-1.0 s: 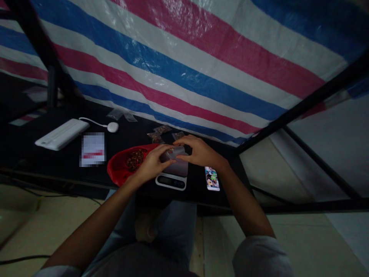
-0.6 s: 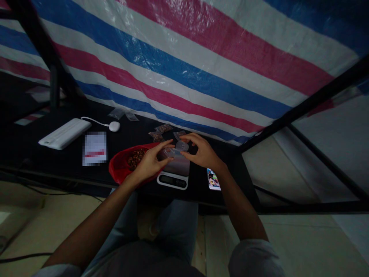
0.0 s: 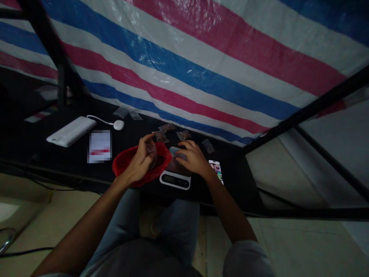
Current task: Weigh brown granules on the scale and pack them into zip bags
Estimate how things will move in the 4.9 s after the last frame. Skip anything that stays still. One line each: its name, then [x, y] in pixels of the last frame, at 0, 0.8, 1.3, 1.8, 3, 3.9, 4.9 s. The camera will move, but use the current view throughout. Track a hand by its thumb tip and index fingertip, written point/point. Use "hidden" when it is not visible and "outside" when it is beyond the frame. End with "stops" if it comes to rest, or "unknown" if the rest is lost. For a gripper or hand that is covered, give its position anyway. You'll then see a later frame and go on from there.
small clear zip bag of brown granules: [152, 151] [163, 156] [175, 163] [174, 165] [199, 144] stops
left hand: [153, 152]/[152, 135] [169, 162]/[165, 137] [169, 162]/[170, 163] [171, 160]/[170, 161] [150, 167]/[155, 157] [157, 155]/[161, 156] [166, 152]/[170, 155]
right hand: [177, 158]/[176, 155] [167, 163]/[166, 163] [181, 161]/[183, 157] [178, 166]/[179, 168] [199, 144]/[197, 142] [218, 185]/[220, 179] [219, 181]/[220, 177]

